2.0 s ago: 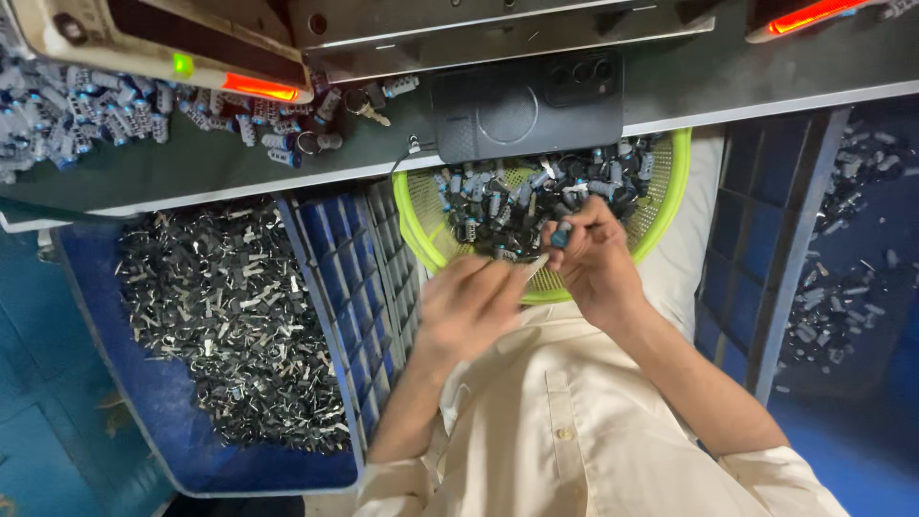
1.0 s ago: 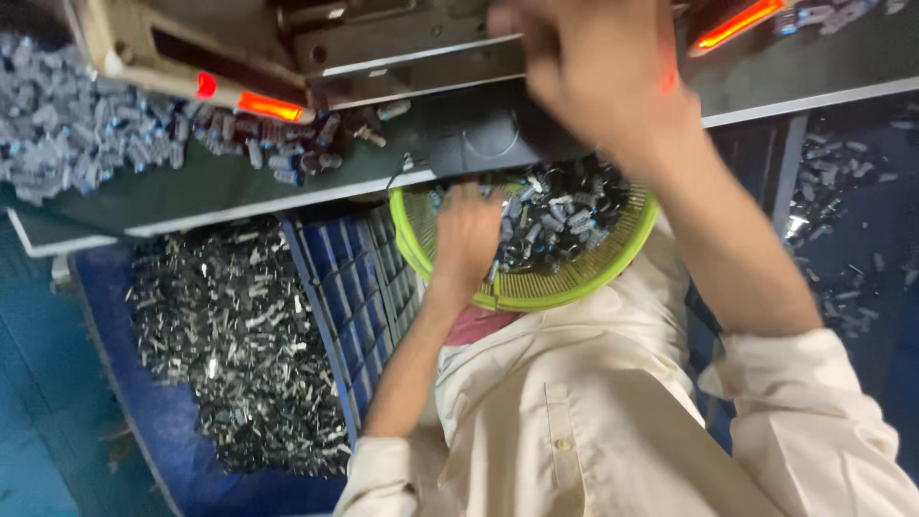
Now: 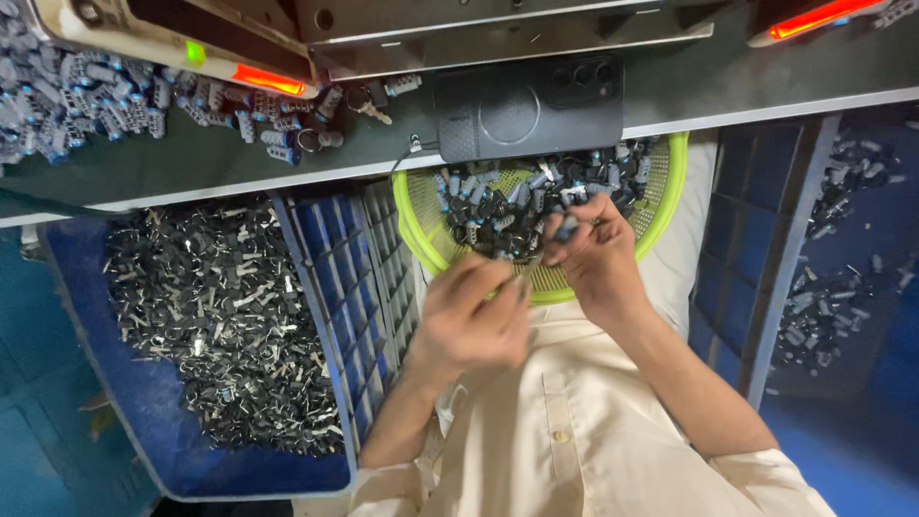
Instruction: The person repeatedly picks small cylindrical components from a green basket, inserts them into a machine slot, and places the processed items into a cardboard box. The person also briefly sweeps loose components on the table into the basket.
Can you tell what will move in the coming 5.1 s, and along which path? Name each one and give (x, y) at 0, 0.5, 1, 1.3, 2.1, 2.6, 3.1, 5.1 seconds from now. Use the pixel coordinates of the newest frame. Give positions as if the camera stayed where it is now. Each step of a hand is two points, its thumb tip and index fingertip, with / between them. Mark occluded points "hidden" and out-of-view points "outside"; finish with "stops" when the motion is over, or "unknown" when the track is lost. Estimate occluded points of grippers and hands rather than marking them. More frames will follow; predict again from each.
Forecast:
left hand: (515, 296)/(510, 299) (509, 247)/(504, 237) (543, 233)/(527, 217) (527, 257)/(517, 249) (501, 339)/(500, 322) (503, 232)/(505, 217) (502, 215)/(510, 197) (558, 217)/(559, 204)

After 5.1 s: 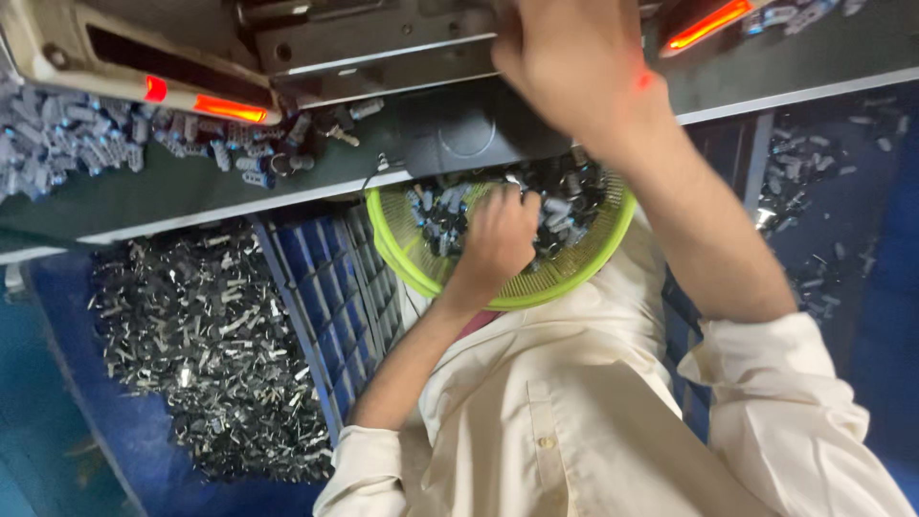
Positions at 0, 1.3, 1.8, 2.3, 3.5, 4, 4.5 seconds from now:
grey lock cylinder with blue cap: hidden (549, 259) (530, 93) hidden hidden hidden hidden
left hand: (529, 226)/(529, 213) (530, 270)/(523, 260) (490, 266)/(499, 258) (436, 294)/(460, 285) (412, 255)/(405, 240) (470, 253)/(465, 238) (460, 226)/(453, 218)
right hand: (513, 26)/(504, 6) (546, 264)/(582, 247) (536, 104)/(586, 82) (539, 21)/(521, 9) (531, 237)/(539, 229) unknown

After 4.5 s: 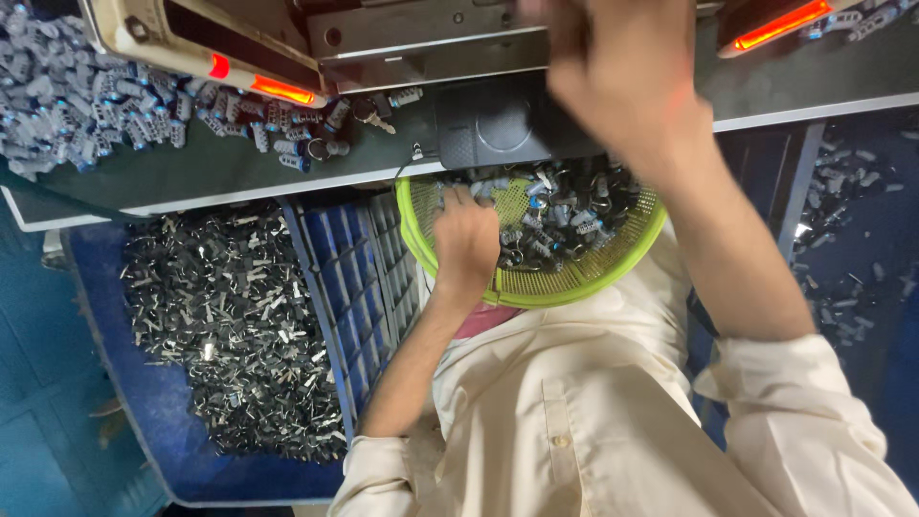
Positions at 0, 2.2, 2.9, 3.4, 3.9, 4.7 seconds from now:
grey lock cylinder with blue cap: hidden (523, 254) (561, 249) hidden hidden hidden
left hand: (486, 222)/(479, 213) (498, 301)/(502, 291) (520, 281)/(532, 259) (512, 251)/(500, 232) (515, 239)/(518, 231) (521, 258)/(514, 248)

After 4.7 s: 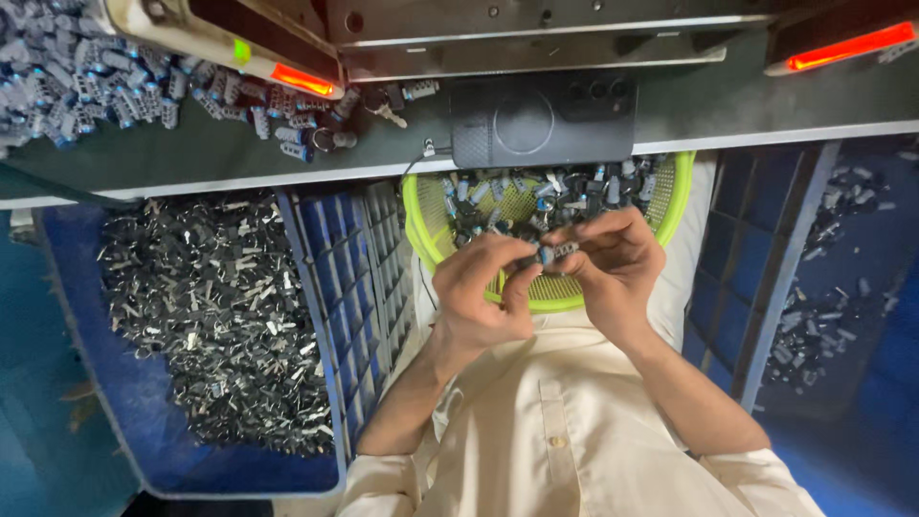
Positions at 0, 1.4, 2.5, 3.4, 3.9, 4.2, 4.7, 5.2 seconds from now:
grey lock cylinder with blue cap: hidden hidden (573, 265) (646, 214) (628, 44) hidden hidden hidden
grey lock cylinder with blue cap: hidden hidden hidden hidden hidden (514, 272) (507, 263) (544, 267)
left hand: (528, 263)/(523, 253) (534, 238)/(546, 228) (545, 272)/(545, 260) (483, 278)/(472, 272) (495, 293)/(494, 294) (485, 301)/(489, 297) (481, 289)/(485, 284) (520, 280)/(514, 272)

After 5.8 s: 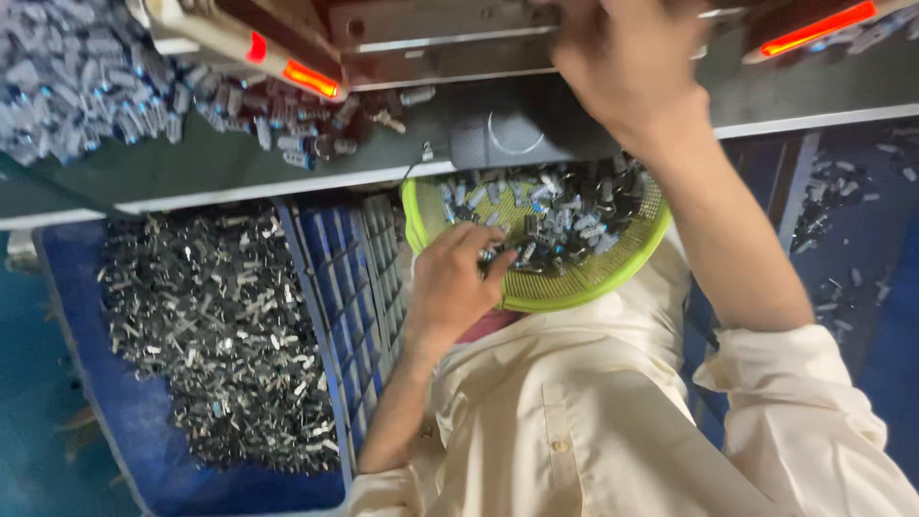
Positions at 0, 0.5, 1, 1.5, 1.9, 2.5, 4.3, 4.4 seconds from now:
grey lock cylinder with blue cap: hidden hidden (531, 262) (568, 260) (573, 216) hidden hidden hidden
black-headed keys on a ring: hidden hidden (512, 264) (546, 277) (488, 295) hidden hidden hidden
left hand: (504, 256)/(497, 240) (513, 181)/(504, 181) (499, 257)/(510, 247) (542, 276)/(551, 259) (496, 302)/(492, 291) (463, 274)/(455, 260) (484, 234)/(479, 232) (486, 235)/(481, 232)
right hand: (587, 19)/(578, 17) outside (539, 275)/(545, 244) (570, 262)/(587, 245) (576, 221)/(599, 204) (593, 11)/(566, 2) (603, 28)/(592, 31) (606, 64)/(590, 56)

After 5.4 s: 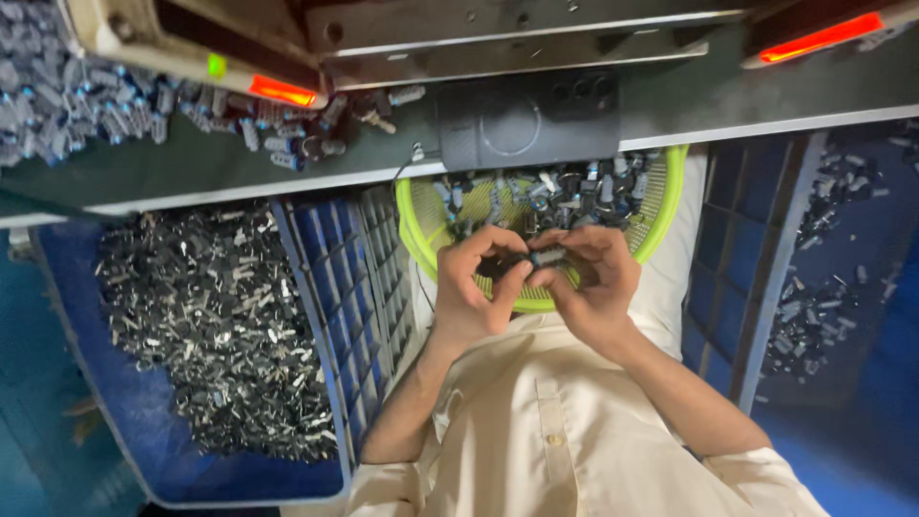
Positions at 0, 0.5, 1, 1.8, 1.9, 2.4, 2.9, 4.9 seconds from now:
grey lock cylinder with blue cap: hidden hidden hidden (542, 252) (538, 253) (604, 17) hidden hidden
left hand: (527, 265)/(521, 251) (491, 256)/(494, 246) (477, 276)/(488, 276) (514, 266)/(516, 257) (498, 290)/(506, 276) (495, 271)/(494, 247) (501, 228)/(499, 225) (497, 264)/(483, 250)
right hand: (538, 265)/(571, 234) (587, 36)/(565, 35) unknown

